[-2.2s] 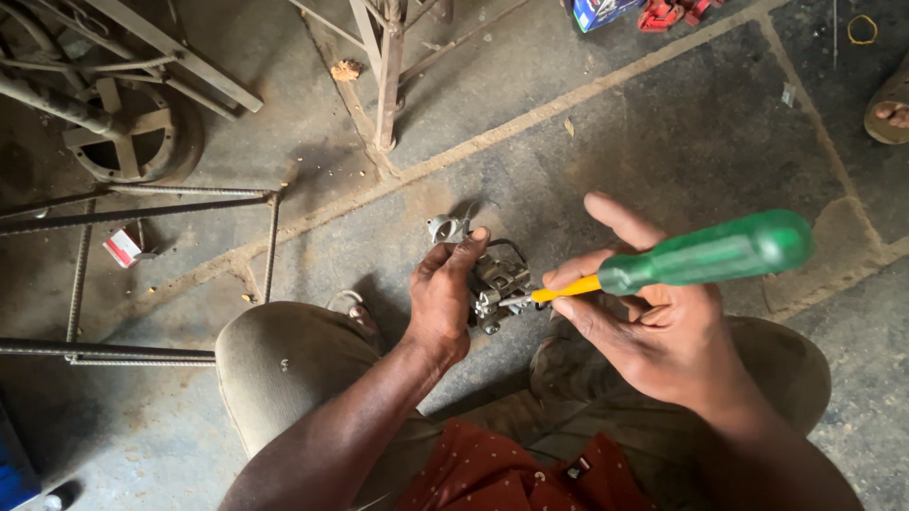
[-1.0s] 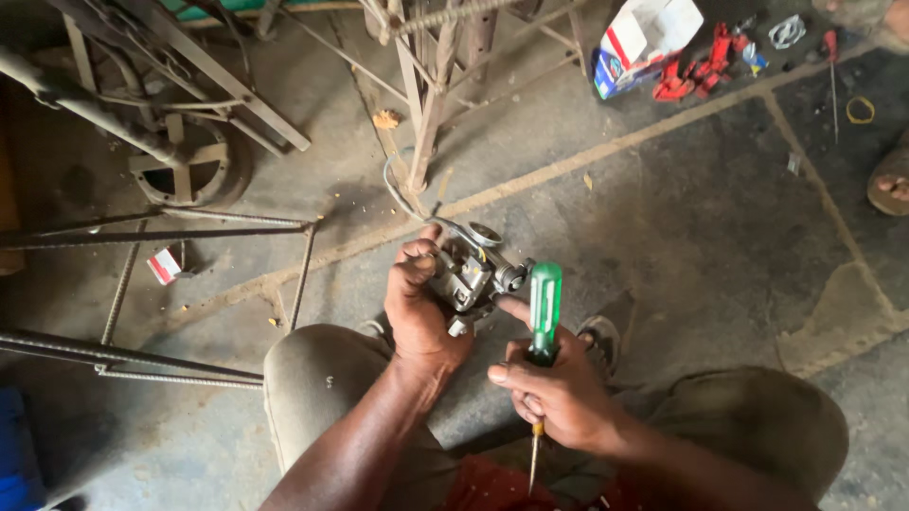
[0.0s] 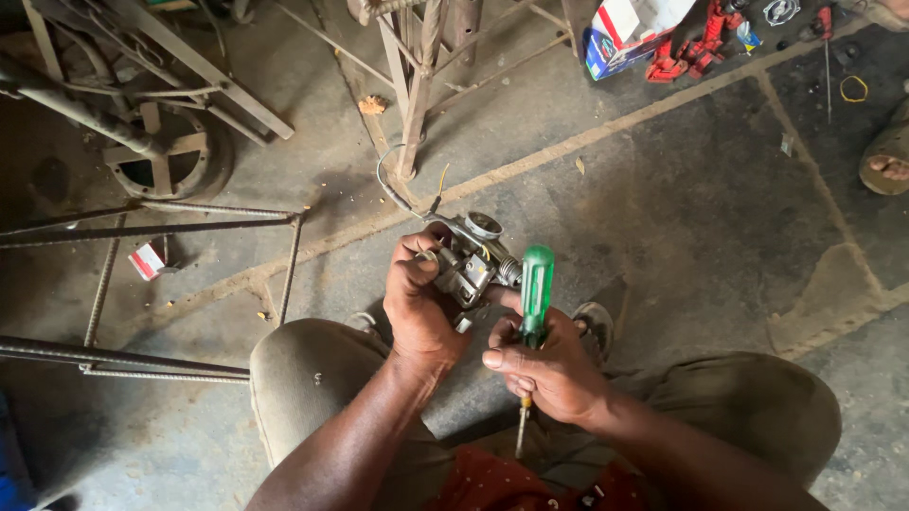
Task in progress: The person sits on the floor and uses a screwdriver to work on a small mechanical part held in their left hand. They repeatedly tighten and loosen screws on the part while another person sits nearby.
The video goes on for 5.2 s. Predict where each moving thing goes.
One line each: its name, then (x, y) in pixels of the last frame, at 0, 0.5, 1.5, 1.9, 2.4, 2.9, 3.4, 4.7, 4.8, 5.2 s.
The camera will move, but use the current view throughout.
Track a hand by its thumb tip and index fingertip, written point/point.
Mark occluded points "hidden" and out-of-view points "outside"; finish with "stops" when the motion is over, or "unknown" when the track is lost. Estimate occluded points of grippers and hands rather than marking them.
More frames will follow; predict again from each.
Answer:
metal carburetor: (469, 267) (476, 268) (508, 369) (515, 355) (520, 390) (534, 420) (539, 422) (533, 397) (529, 397) (501, 361)
green screwdriver handle: (535, 292) (538, 294) (647, 196) (581, 221) (582, 216) (548, 264) (540, 260) (528, 279) (532, 278) (527, 262)
yellow-sleeved screwdriver shaft: (525, 405) (522, 394) (594, 290) (555, 292) (553, 301) (532, 324) (527, 325) (518, 333) (520, 336) (514, 317)
left hand: (424, 267)/(432, 249) (427, 260)/(441, 243) (499, 310)/(523, 325) (490, 297)/(533, 312) (498, 333)/(538, 344) (515, 364)/(525, 380) (521, 372)/(524, 393) (506, 334)/(526, 346) (508, 333)/(529, 347) (479, 291)/(502, 301)
right hand: (495, 359)/(488, 295) (502, 352)/(490, 304) (635, 218)/(614, 217) (581, 231)/(564, 243) (579, 231)/(558, 236) (559, 232)/(532, 245) (553, 208)/(526, 231) (523, 206)/(520, 245) (527, 208)/(524, 241) (519, 218)/(511, 241)

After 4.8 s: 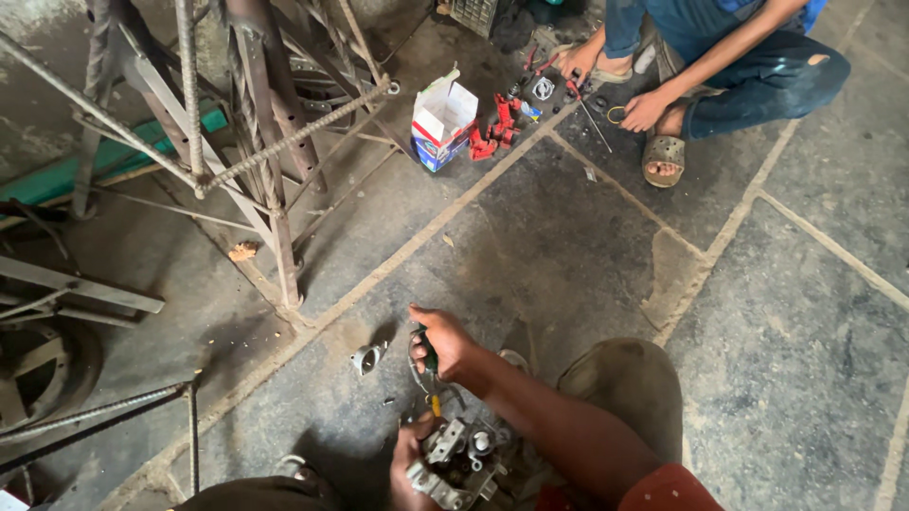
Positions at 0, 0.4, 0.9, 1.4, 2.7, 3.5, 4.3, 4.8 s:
metal carburetor: (462, 457) (424, 436) (388, 383) (417, 391) stops
green screwdriver handle: (426, 349) (417, 338) (621, 180) (600, 192) (553, 201) (553, 201) (515, 238) (649, 191)
yellow-sleeved screwdriver shaft: (435, 405) (424, 390) (558, 286) (565, 276) (541, 296) (545, 298) (484, 338) (545, 400)
left hand: (424, 407)/(447, 412) (386, 379)/(410, 380) (371, 350)/(385, 367) (401, 382)/(396, 404) (330, 273)/(342, 265) (360, 278)/(369, 267) (470, 341)/(484, 346) (544, 392)/(548, 398)
right hand: (400, 292)/(408, 321) (396, 304)/(397, 325) (601, 194)/(592, 199) (592, 192)/(583, 194) (542, 195)/(534, 207) (545, 192)/(533, 204) (526, 211)/(492, 223) (638, 164)/(624, 168)

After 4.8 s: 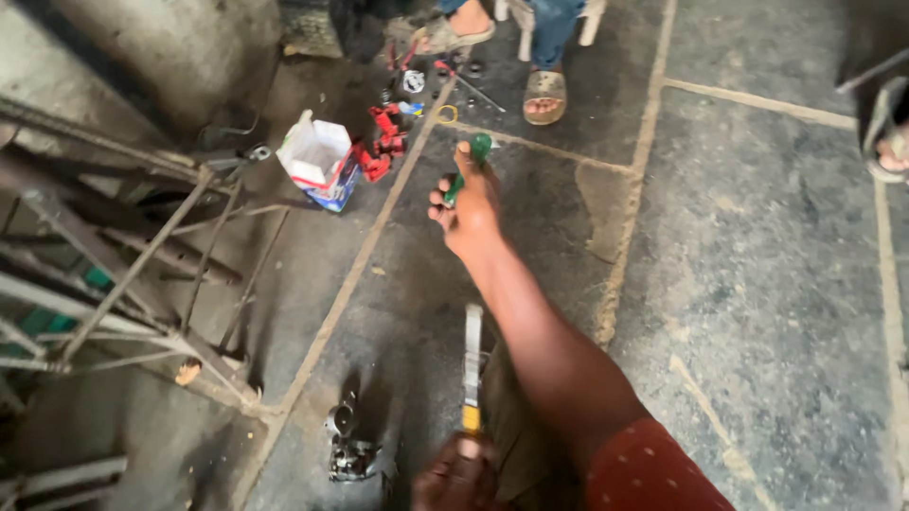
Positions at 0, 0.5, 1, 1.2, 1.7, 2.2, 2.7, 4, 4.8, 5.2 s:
metal carburetor: (351, 458) (351, 458) (351, 458) (351, 458) (351, 458) (351, 458) (351, 458) (351, 458) (327, 444) (300, 425)
green screwdriver handle: (467, 169) (330, 322) (351, 315) (350, 305) (352, 312) (347, 338) (322, 426) (333, 366) (359, 257) (347, 253)
yellow-sleeved screwdriver shaft: (470, 419) (199, 488) (217, 482) (213, 482) (210, 482) (228, 473) outside (246, 387) (287, 237) (252, 260)
left hand: (465, 412)/(475, 414) (230, 464)/(210, 471) (238, 456)/(213, 462) (240, 456)/(214, 462) (238, 460)/(212, 459) (268, 440)/(249, 439) outside (183, 429)/(243, 367) (315, 407)/(298, 448) (299, 408)/(282, 410)
right hand: (442, 147)/(430, 158) (328, 317)/(324, 280) (350, 303)/(349, 292) (353, 293)/(354, 287) (354, 294)/(354, 291) (349, 324)/(349, 319) (331, 412)/(337, 423) (333, 396)/(313, 380) (380, 271)/(343, 238) (368, 269)/(341, 249)

